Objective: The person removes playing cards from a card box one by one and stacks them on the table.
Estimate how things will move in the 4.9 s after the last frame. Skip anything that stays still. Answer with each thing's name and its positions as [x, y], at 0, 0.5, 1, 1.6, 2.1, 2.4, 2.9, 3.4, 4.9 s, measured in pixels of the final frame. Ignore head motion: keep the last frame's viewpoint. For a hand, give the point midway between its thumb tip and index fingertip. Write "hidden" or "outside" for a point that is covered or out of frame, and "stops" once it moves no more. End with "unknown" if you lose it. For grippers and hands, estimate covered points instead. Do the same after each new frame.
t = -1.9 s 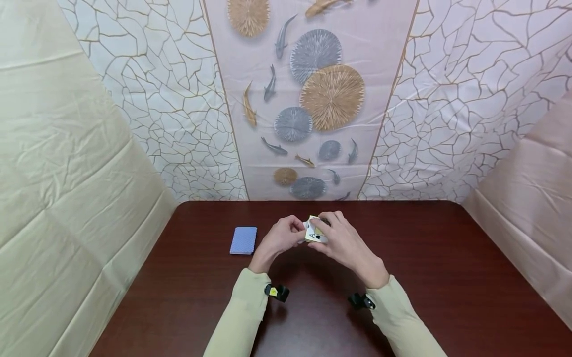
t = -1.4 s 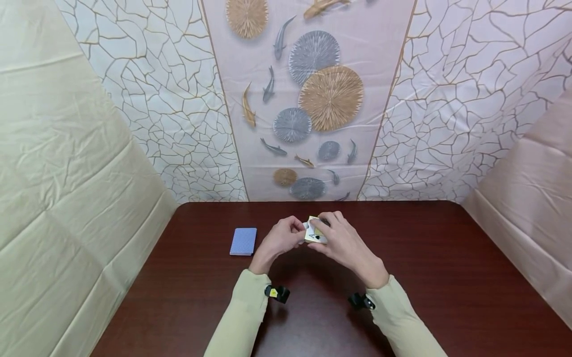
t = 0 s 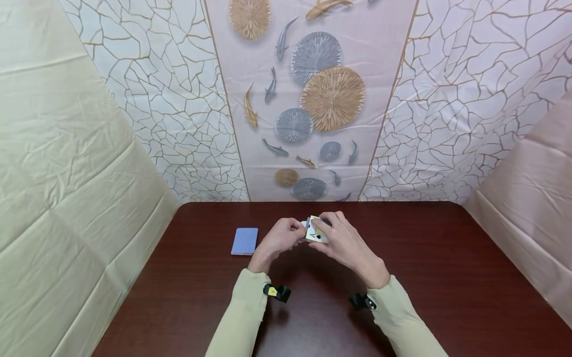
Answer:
blue-backed playing card: [307, 224] [308, 224] [307, 223] [305, 222] [304, 219] [304, 219] [303, 218] [300, 216] [288, 221]
left hand: [310, 232] [314, 231] [309, 227] [305, 226] [301, 222] [301, 223] [299, 223] [292, 217] [281, 210]

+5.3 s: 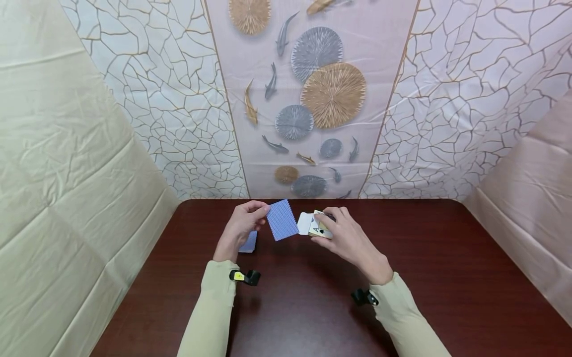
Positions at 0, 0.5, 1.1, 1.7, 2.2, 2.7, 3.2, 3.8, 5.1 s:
blue-backed playing card: [282, 220] [276, 223] [261, 227] [252, 228] [247, 232] [246, 235] [245, 236] stops
left hand: [275, 208] [272, 210] [261, 211] [253, 212] [248, 216] [247, 220] [246, 223] [245, 223] [245, 217]

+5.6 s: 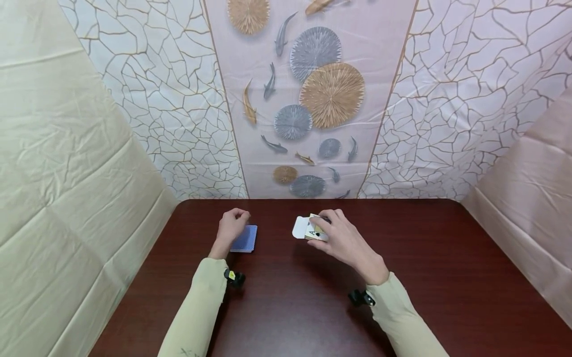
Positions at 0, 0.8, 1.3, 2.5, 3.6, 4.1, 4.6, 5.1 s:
left hand: [255, 213] [273, 212] [288, 214] [308, 223] [310, 228] [308, 231] [309, 227] [309, 226]

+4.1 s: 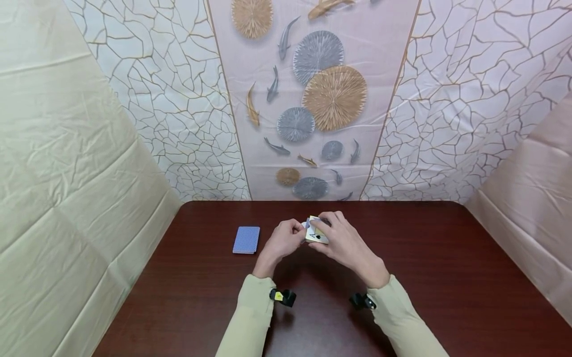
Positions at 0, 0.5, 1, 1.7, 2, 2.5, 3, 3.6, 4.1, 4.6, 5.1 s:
blue-backed playing card: [307, 224] [308, 222] [307, 222] [306, 223] [304, 222] [303, 220] [301, 217] [298, 215] [295, 216] [282, 216] [274, 221]
left hand: [310, 232] [311, 228] [312, 228] [308, 226] [303, 223] [301, 220] [295, 215] [288, 210] [284, 207] [275, 204] [271, 206]

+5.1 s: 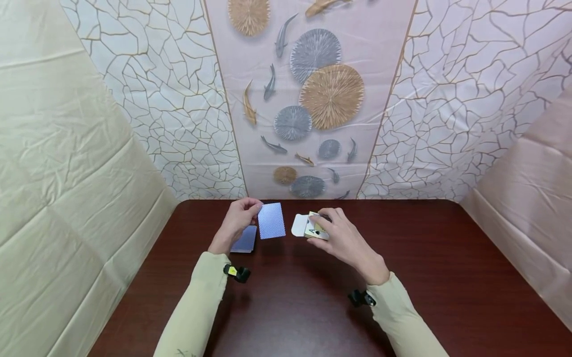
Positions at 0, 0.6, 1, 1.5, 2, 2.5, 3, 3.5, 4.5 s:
blue-backed playing card: [271, 220] [259, 227] [254, 228] [249, 229] [245, 231] [244, 235] stops
left hand: [268, 205] [262, 209] [256, 211] [250, 213] [246, 216] [245, 220] [244, 222] [244, 224] [245, 218]

